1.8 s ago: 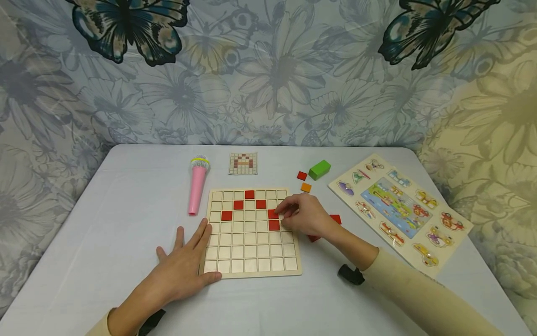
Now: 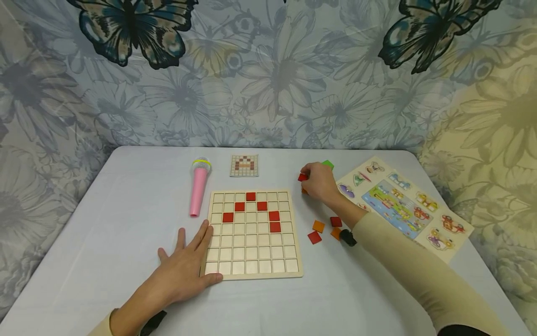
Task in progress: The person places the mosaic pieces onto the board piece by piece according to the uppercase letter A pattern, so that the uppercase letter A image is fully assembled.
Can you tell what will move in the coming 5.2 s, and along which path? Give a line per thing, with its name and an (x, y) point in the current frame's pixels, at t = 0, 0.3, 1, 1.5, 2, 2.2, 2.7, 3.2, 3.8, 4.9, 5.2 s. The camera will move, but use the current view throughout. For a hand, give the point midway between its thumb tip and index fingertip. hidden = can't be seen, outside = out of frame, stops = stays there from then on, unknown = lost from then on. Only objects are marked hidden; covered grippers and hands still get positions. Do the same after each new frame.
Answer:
red square tile: (302, 177) (301, 178) (296, 181) (283, 192) (282, 192) (282, 192) (274, 197) (254, 213) (233, 225) (227, 228) (227, 228)
right hand: (311, 178) (310, 178) (304, 182) (299, 188) (290, 192) (290, 192) (282, 198) (262, 215) (242, 227) (241, 229) (261, 227)

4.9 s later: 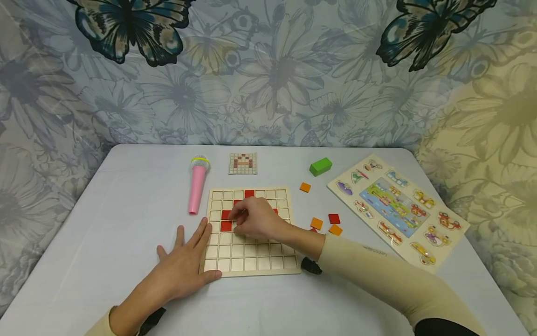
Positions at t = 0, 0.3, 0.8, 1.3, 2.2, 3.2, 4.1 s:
red square tile: (334, 218) (334, 218) (333, 218) (333, 218) (330, 216) (285, 233) (275, 236)
right hand: (240, 227) (259, 225) (301, 221) (340, 217) (338, 218) (294, 235) (283, 239)

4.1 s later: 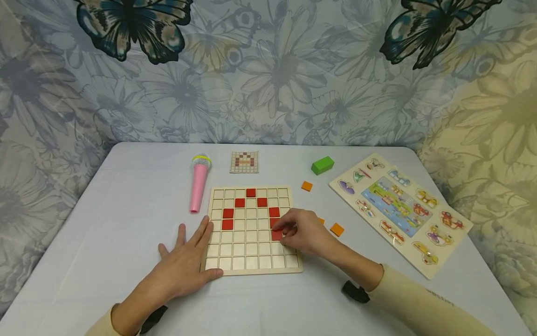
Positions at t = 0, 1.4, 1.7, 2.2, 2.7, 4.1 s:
red square tile: (314, 234) (314, 234) (314, 234) (314, 233) (314, 233) (262, 229)
right hand: (285, 238) (301, 233) (317, 233) (322, 235) (322, 235) (269, 232)

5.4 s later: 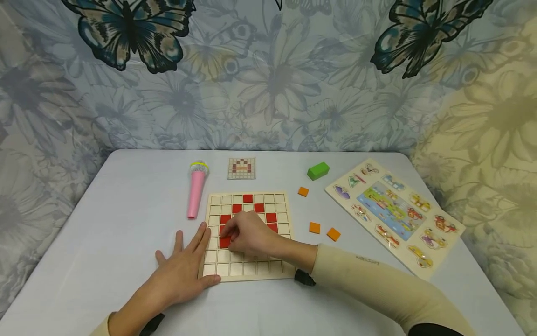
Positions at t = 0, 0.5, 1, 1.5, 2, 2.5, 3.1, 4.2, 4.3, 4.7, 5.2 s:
orange square tile: (315, 228) (315, 228) (315, 228) (315, 228) (315, 228) (314, 227) (309, 224) (273, 223) (268, 224) (251, 226) (238, 228)
right hand: (235, 244) (234, 244) (248, 242) (288, 230) (317, 225) (322, 229) (318, 227) (280, 225) (274, 226) (257, 228) (245, 229)

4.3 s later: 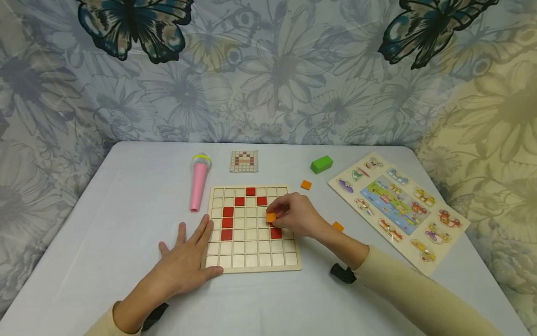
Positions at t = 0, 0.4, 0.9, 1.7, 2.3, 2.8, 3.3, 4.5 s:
orange square tile: (271, 217) (253, 220) (240, 221) stops
right hand: (277, 220) (260, 222) (248, 223) (247, 225) (269, 221) (301, 223) (331, 221) (341, 229)

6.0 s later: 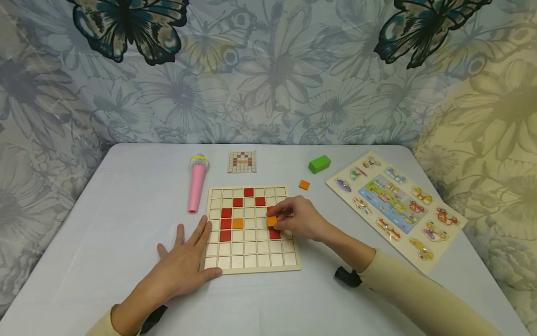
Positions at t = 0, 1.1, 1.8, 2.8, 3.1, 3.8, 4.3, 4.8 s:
orange square tile: (272, 221) (250, 222) stops
orange square tile: (304, 185) (304, 185) (304, 185) (304, 185) (304, 185) (302, 187) (291, 192) (279, 204)
right hand: (278, 223) (257, 224) (258, 225) (307, 190) (312, 186) (310, 187) (298, 193) (285, 206)

